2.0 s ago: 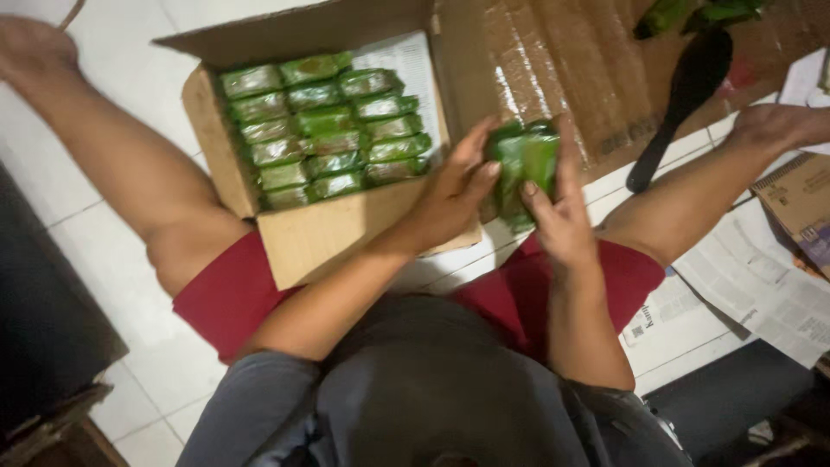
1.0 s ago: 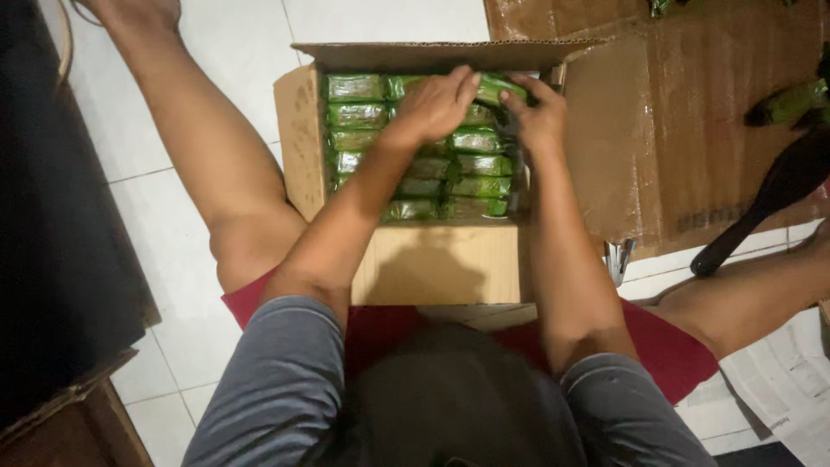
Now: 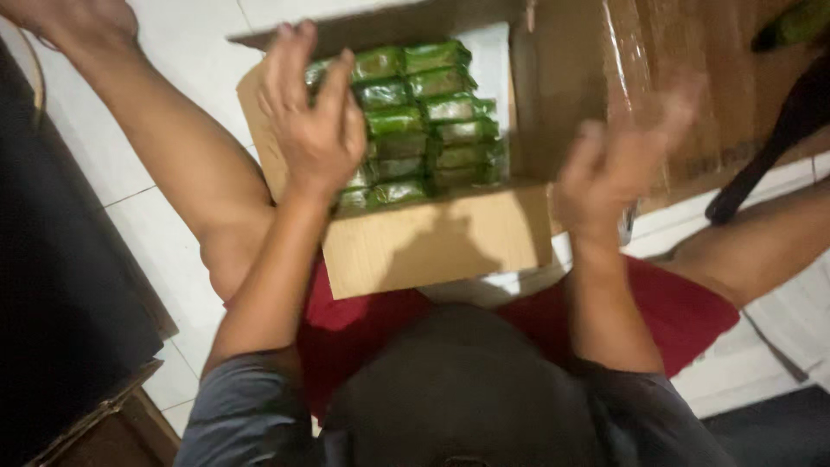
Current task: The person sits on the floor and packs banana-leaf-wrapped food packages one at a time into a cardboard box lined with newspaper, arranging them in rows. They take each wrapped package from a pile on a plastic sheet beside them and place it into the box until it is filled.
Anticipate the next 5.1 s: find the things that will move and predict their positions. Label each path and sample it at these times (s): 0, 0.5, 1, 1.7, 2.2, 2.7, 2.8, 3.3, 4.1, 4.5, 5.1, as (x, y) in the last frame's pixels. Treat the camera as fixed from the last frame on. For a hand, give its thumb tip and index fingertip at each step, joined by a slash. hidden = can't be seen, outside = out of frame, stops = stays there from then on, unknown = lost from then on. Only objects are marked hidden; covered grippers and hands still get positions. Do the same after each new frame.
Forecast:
bunch of banana-leaf packages: hidden (562, 34) (530, 19) (598, 185) (510, 207) (593, 185) (617, 171) (517, 148) (499, 178) (507, 170) (507, 170)
left hand: (352, 97)/(360, 58) (472, 182)/(483, 157) (478, 204)/(487, 183) (577, 176)/(577, 140) (495, 187)/(491, 158) (489, 157)/(510, 144) (508, 154)/(522, 144) (471, 181)/(480, 182) (477, 183)/(491, 175) (497, 147)/(499, 132) (447, 160)/(445, 141)
right hand: (587, 119)/(621, 80) (544, 157)/(558, 127) (530, 21)/outside (590, 208)/(662, 162) (515, 213)/(533, 173) (588, 204)/(584, 178) (622, 193)/(605, 159) (534, 167)/(515, 126) (501, 161)/(497, 157) (578, 174)/(582, 154) outside

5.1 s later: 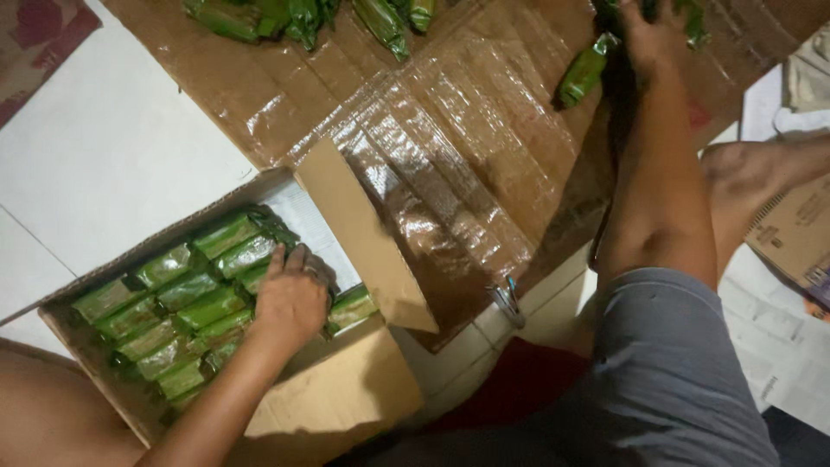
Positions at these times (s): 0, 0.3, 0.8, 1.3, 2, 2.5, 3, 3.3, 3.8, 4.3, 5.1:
bunch of banana-leaf packages: hidden (523, 109) (494, 171) (507, 236) (359, 336) (387, 263) (362, 257) (356, 251) (345, 280) stops
bunch of banana-leaf packages: hidden hidden hidden hidden hidden hidden hidden hidden hidden (351, 63) (454, 307)
banana-leaf package: (584, 73) (501, 87) (434, 185) stops
left hand: (321, 288)/(318, 266) (320, 289)/(317, 270) (325, 274)/(322, 262) (389, 304)/(388, 266) (333, 320)/(345, 288) (363, 259)/(379, 246) (341, 279)/(339, 275) (344, 277)/(348, 271) (346, 298)/(353, 285) (336, 313)/(348, 289) (359, 325)/(361, 293)
right hand: outside (509, 111)/(528, 68) (499, 157)/(514, 119) (485, 261)/(515, 203) (369, 344)/(370, 288) (406, 276)/(370, 229) (377, 266)/(360, 244) (360, 262)/(360, 247) unknown

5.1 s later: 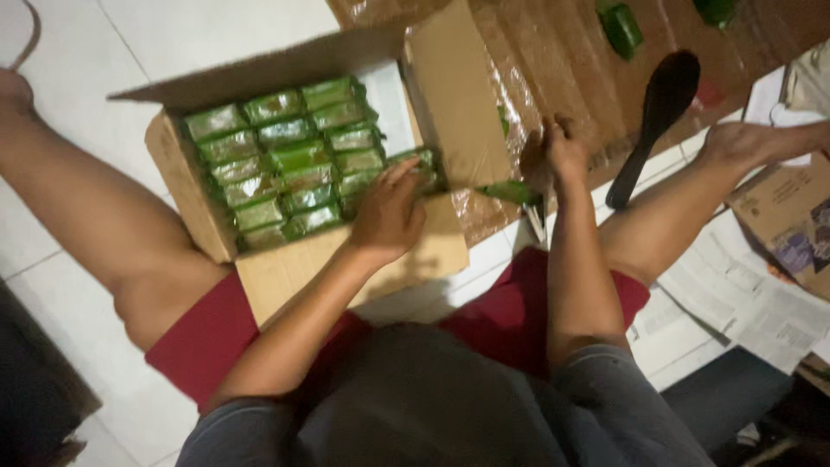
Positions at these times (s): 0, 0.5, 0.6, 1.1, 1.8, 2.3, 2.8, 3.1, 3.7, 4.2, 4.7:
bunch of banana-leaf packages: (514, 192) (514, 192) (495, 189) (518, 142) (457, 237) (409, 198) (402, 137) (409, 150) hidden hidden (404, 141)
banana-leaf package: (503, 121) hidden hidden hidden hidden hidden hidden hidden hidden (425, 118) (525, 168)
left hand: (415, 207)/(423, 179) (382, 256)/(388, 231) (379, 259)/(385, 236) (408, 253)/(415, 230) (441, 207)/(440, 181) (389, 170)/(397, 140) (393, 148)/(390, 152) (385, 153)/(384, 158) (401, 151)/(436, 130) (402, 180)/(433, 155) (460, 239)/(462, 210)
right hand: (545, 116)/(550, 99) (511, 133)/(519, 98) (502, 169)/(510, 130) (496, 156)/(527, 111) (484, 227)/(483, 193) (431, 209)/(436, 158) (439, 147)/(410, 117) (424, 146)/(416, 138) (475, 154)/(484, 144) (428, 133)/(439, 102) (543, 155)/(549, 140)

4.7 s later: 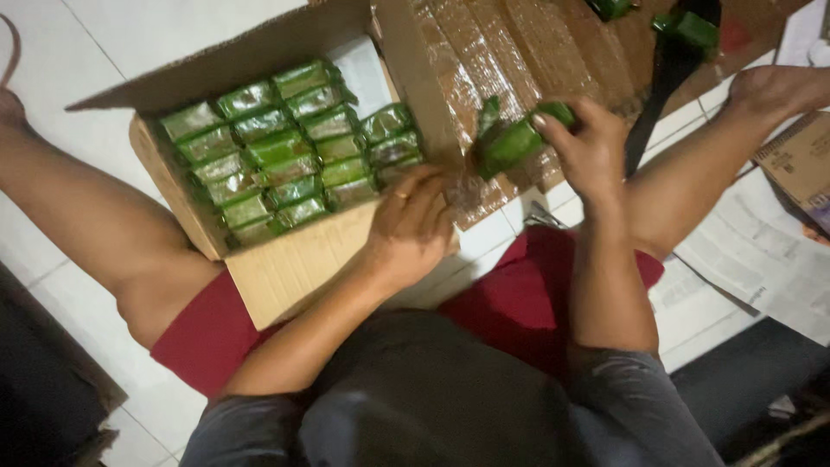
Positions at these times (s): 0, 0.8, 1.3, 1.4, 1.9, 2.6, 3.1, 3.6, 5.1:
banana-leaf package: (521, 139) (437, 240) (420, 287) (417, 282) (405, 255) (413, 268) (409, 270) (425, 261) (388, 191)
small metal stapler: (542, 217) (542, 217) (542, 217) (542, 217) (514, 218) (429, 258) (440, 262) (450, 259) (483, 198)
left hand: (450, 221)/(449, 190) (446, 247)/(435, 214) (416, 253)/(433, 252) (407, 245)/(429, 248) (391, 221)/(411, 221) (414, 234)/(423, 228) (420, 249)/(423, 244) (427, 251)/(432, 246) (361, 162)/(382, 143)
right hand: (538, 122)/(544, 105) (467, 227)/(469, 213) (477, 238)/(476, 229) (516, 215)/(519, 195) (513, 207)/(510, 195) (428, 270)/(426, 227) (432, 277)/(434, 242) (442, 277)/(447, 248) (408, 195)/(403, 146)

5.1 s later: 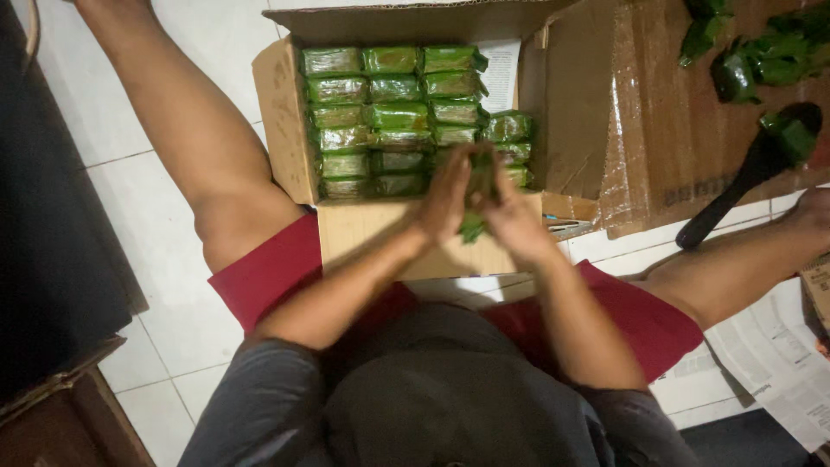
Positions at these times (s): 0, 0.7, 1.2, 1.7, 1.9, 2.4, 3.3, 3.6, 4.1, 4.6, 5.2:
banana-leaf package: (479, 192) (495, 109) (499, 104) (505, 96) stops
bunch of banana-leaf packages: hidden hidden hidden hidden outside (601, 92) (513, 127) (501, 73) (486, 89) (502, 82) (502, 82)
left hand: (464, 156)/(487, 144) (468, 112)/(460, 117) (469, 113)/(479, 106) (448, 123)/(471, 114) (443, 127)/(467, 117) (573, 128)/(570, 75) (468, 100)/(486, 55) (482, 86)/(486, 81) (473, 87)/(480, 82) (416, 118)/(433, 99) (446, 155)/(471, 131)
right hand: (487, 200)/(496, 152) (512, 115)/(492, 91) (501, 124)/(483, 106) unknown

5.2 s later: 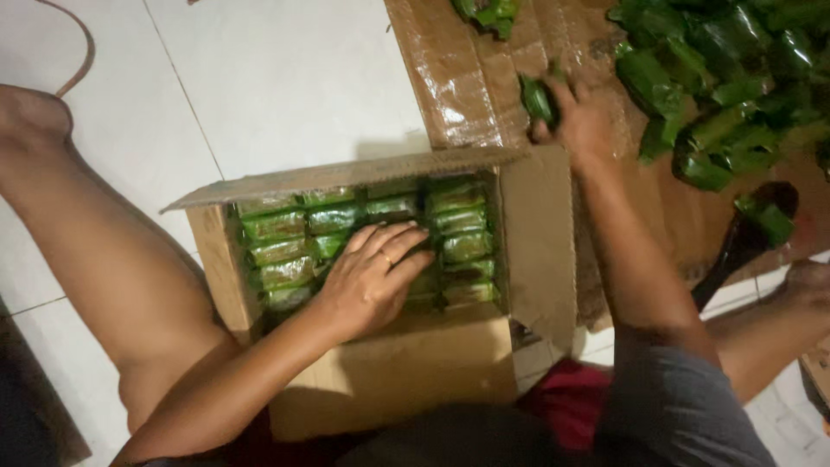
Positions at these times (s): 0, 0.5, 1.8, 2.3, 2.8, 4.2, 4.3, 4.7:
banana-leaf package: (538, 100) (530, 289) (432, 342) (432, 352) (410, 355) (437, 418) (438, 403) (408, 369)
banana-leaf package: hidden (562, 294) (411, 287) stops
small metal stapler: (524, 336) (524, 336) hidden hidden (532, 335) (476, 426) (470, 415) (552, 314)
left hand: (401, 278)/(426, 256) (498, 288)/(505, 239) (439, 366)/(424, 318) (445, 370)/(440, 335) (395, 322)/(420, 322) (463, 405)/(466, 392) (460, 398)/(461, 386) (421, 358)/(422, 330)
right hand: (538, 120)/(550, 68) (556, 322)/(584, 242) (456, 321)/(459, 308) (468, 335)/(469, 319) (538, 325)/(529, 301) (466, 405)/(481, 391) (462, 403)/(476, 387) (561, 294)/(561, 298)

